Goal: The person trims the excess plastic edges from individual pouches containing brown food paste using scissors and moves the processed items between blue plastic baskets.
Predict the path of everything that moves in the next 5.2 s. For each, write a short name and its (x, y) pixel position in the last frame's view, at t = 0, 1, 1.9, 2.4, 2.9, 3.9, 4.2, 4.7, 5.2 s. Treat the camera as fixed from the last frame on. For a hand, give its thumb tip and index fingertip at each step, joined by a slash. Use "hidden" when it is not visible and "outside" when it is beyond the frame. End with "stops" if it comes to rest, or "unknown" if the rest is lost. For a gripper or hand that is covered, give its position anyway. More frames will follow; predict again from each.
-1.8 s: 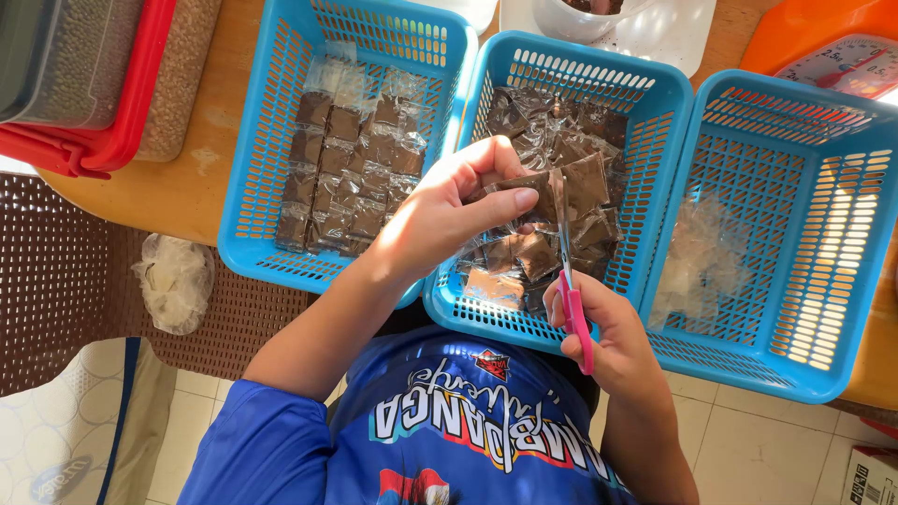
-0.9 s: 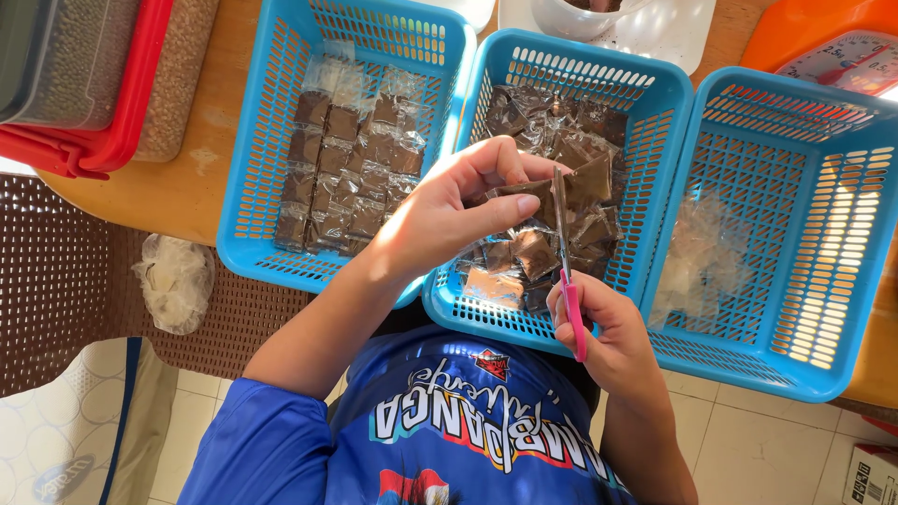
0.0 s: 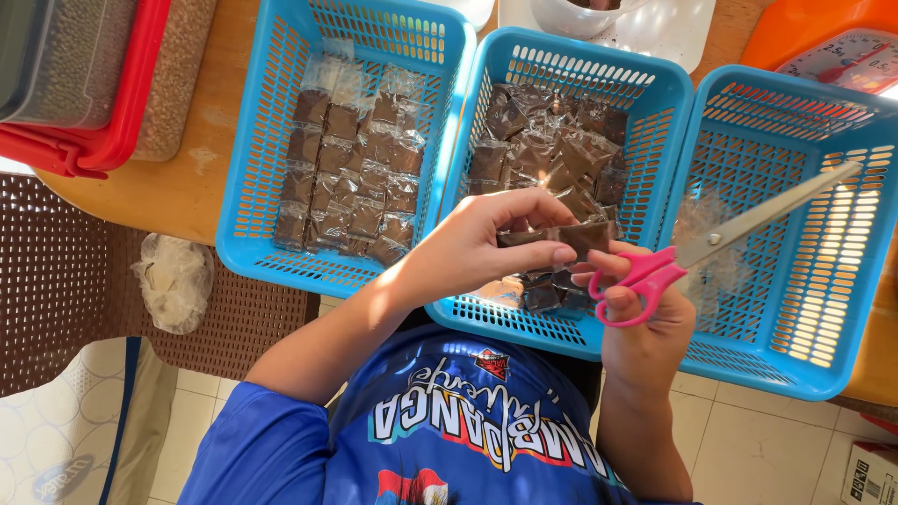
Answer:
pink-handled scissors: (688, 255) (560, 281) (562, 266) (567, 263) (627, 254) (590, 268) (543, 285) (555, 266) (555, 259)
strip of brown paste pouches: (554, 241) (533, 159) (549, 179) (556, 188) (540, 205) (568, 177) (562, 153) (585, 178) (587, 173)
left hand: (569, 252)/(574, 226) (528, 175)/(527, 168) (540, 193)/(531, 193) (546, 206)/(538, 204) (553, 218)/(546, 211) (527, 167)/(527, 169) (512, 155)/(514, 154) (538, 175)/(544, 181) (531, 174)/(529, 179)
right hand: (615, 293)/(598, 261) (554, 374)/(540, 322) (551, 319)/(553, 327) (553, 319)/(552, 327) (583, 302)/(573, 306) (560, 321)/(563, 311) (540, 378)/(524, 321) (548, 325)/(537, 317) (546, 306)/(547, 323)

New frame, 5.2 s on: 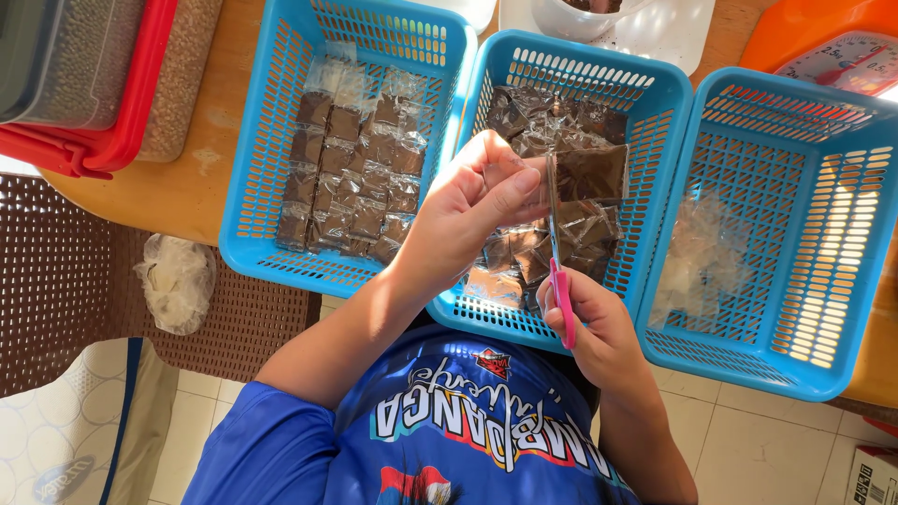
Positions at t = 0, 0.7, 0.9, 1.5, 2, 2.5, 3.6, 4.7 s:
pink-handled scissors: (556, 260) (559, 256) (561, 255) (671, 250) (763, 227) (777, 232) (625, 226) (628, 207)
strip of brown paste pouches: (586, 174) (593, 190) (603, 196) hidden hidden hidden hidden hidden
strip of brown paste pouches: (404, 175) (404, 175) (404, 175) (404, 175) (404, 175) (385, 178) (527, 258) (545, 252)
left hand: (532, 175)/(529, 180) (540, 184)/(530, 191) (539, 181)/(518, 191) (561, 259)/(571, 225) (397, 219)/(415, 190) (387, 214)/(393, 189) (495, 248)/(484, 239) (528, 266)/(526, 263)
right hand: (546, 306)/(548, 323) (550, 305)/(553, 326) (551, 302)/(556, 319) (619, 291)/(605, 257) (734, 261)/(718, 250) (751, 261)/(739, 266) (585, 279)/(552, 279) (602, 267)/(587, 273)

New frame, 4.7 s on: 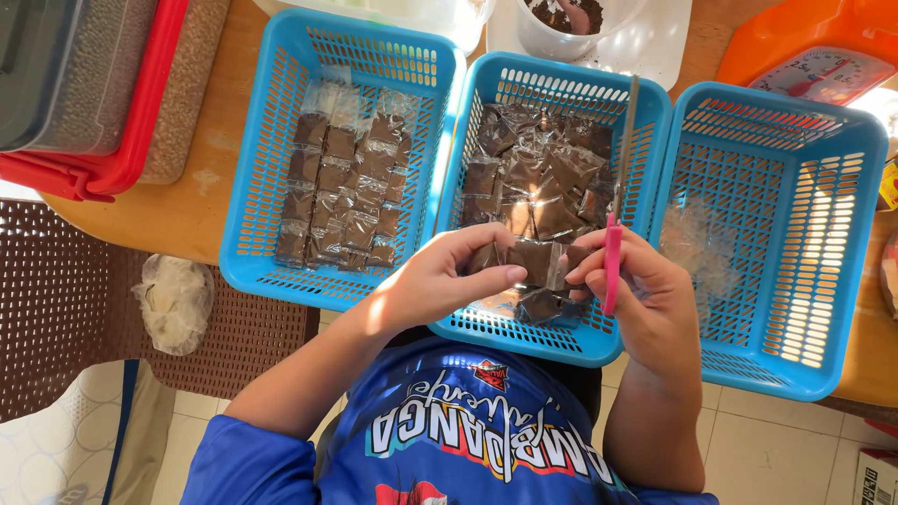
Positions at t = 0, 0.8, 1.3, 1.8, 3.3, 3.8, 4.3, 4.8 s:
pink-handled scissors: (615, 217) (573, 295) (546, 282) (548, 279) (556, 274) (632, 245) (678, 241) (564, 289)
strip of brown paste pouches: (533, 262) (496, 188) (499, 202) (503, 202) (494, 210) (528, 234) (538, 239) (491, 170)
left hand: (521, 277)/(519, 274) (495, 207)/(502, 200) (510, 223)/(488, 229) (517, 224)/(505, 224) (518, 221)/(502, 226) (549, 239)/(565, 218) (523, 249)/(522, 239) (494, 192)/(488, 192)
right hand: (592, 276)/(579, 282) (578, 387)/(533, 328) (555, 352)/(545, 341) (552, 339)/(553, 342) (548, 322)/(558, 346) (577, 289)/(560, 257) (611, 282)/(595, 251) (548, 400)/(539, 328)

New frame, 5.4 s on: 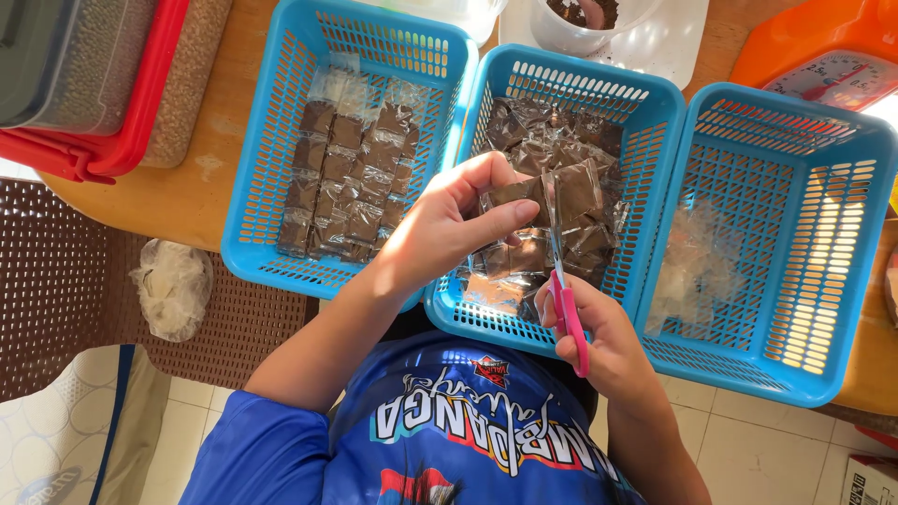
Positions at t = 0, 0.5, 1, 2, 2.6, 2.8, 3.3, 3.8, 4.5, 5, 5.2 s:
pink-handled scissors: (560, 274) (555, 271) (554, 273) (627, 251) (624, 254) (570, 281) (544, 285) (553, 274) (552, 274) (552, 271) (558, 269)
strip of brown paste pouches: (540, 196) (537, 196) (514, 200) (545, 234) (530, 194) (519, 163) (513, 157) (533, 193) (535, 194) (534, 194) (515, 204)
left hand: (525, 210)/(510, 215) (524, 208)/(507, 212) (532, 208)/(512, 218) (558, 234)/(562, 220) (523, 197)/(519, 192) (506, 168)/(505, 166) (495, 156)/(494, 160) (524, 191)/(518, 192) (522, 188)/(515, 192) (523, 194)/(518, 194) (543, 195)/(537, 203)
right hand: (557, 344)/(543, 324) (553, 329)/(545, 329) (549, 324)/(550, 336) (573, 295)/(564, 263) (569, 306)/(564, 293) (561, 386)/(538, 324) (541, 363)/(537, 329) (549, 342)/(542, 322) (545, 325)/(546, 331) (543, 319)/(549, 329) (547, 314)/(554, 331)

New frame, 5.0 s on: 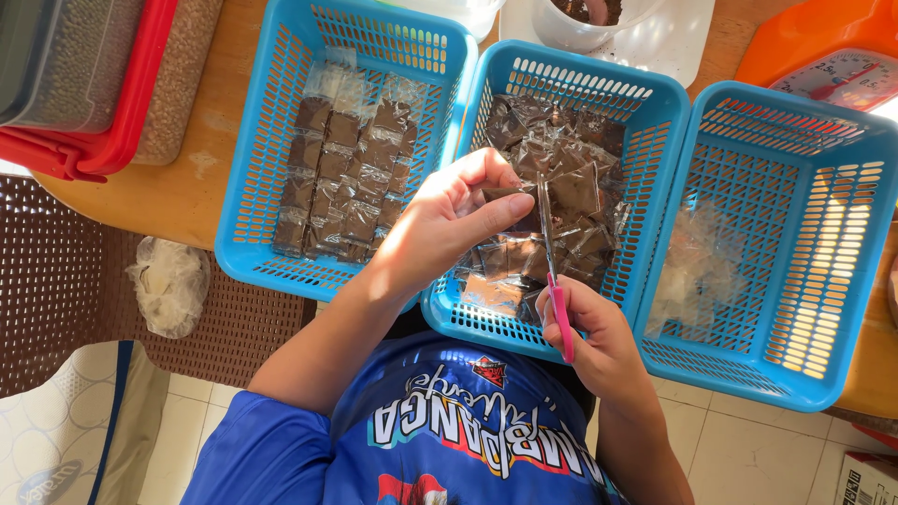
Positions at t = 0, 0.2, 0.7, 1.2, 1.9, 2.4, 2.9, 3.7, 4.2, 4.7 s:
pink-handled scissors: (553, 275) (559, 272) (640, 265) (656, 249) (551, 273) (552, 273) (555, 274) (630, 261) (795, 251) (715, 256)
strip of brown paste pouches: (535, 198) (515, 209) (561, 249) (573, 207) (572, 184) (579, 183) (584, 193) hidden hidden hidden
left hand: (524, 198)/(519, 197) (544, 201)/(537, 208) (563, 259)/(567, 239) (540, 218)/(540, 221) (533, 190)/(525, 195) (526, 195)/(521, 199) (540, 201)/(531, 209) (551, 234)/(546, 236) (428, 185)/(429, 164) (352, 205)/(368, 192)
right hand: (542, 324)/(548, 334) (546, 319)/(554, 335) (589, 304)/(576, 269) (595, 297)/(583, 284) (538, 341)/(538, 320) (540, 327)/(544, 327) (538, 324)/(545, 332) (578, 304)/(560, 274) (734, 270)/(727, 251) (707, 286)/(709, 313)

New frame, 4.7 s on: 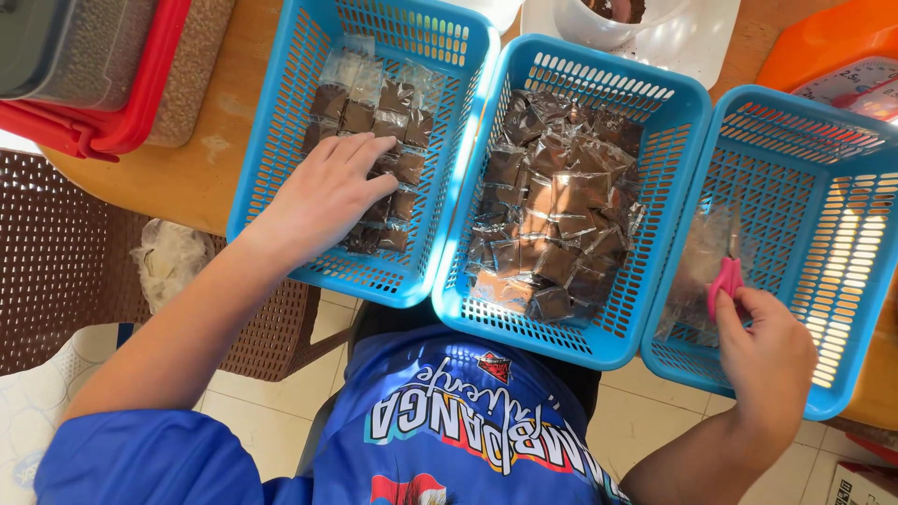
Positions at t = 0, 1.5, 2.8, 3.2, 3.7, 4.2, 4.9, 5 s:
pink-handled scissors: (731, 262) (652, 227) (577, 270) (576, 269) (574, 269) (576, 269) (664, 255) (684, 256)
strip of brown paste pouches: (382, 161) (568, 257) (563, 189) (563, 187) (568, 185) (576, 188) (581, 238) (589, 237)
left hand: (369, 196)/(385, 184) (566, 275)/(556, 259) (558, 196)/(543, 198) (555, 189)/(538, 190) (560, 195)/(536, 202) (567, 203)/(543, 203) (589, 242)/(597, 220) (582, 260)/(585, 229)
right hand: (722, 292)/(722, 319) (629, 279)/(610, 272) (565, 330)/(563, 327) (563, 323)/(567, 334) (561, 320)/(567, 335) (563, 314)/(570, 334) (618, 302)/(603, 264) (629, 304)/(617, 262)

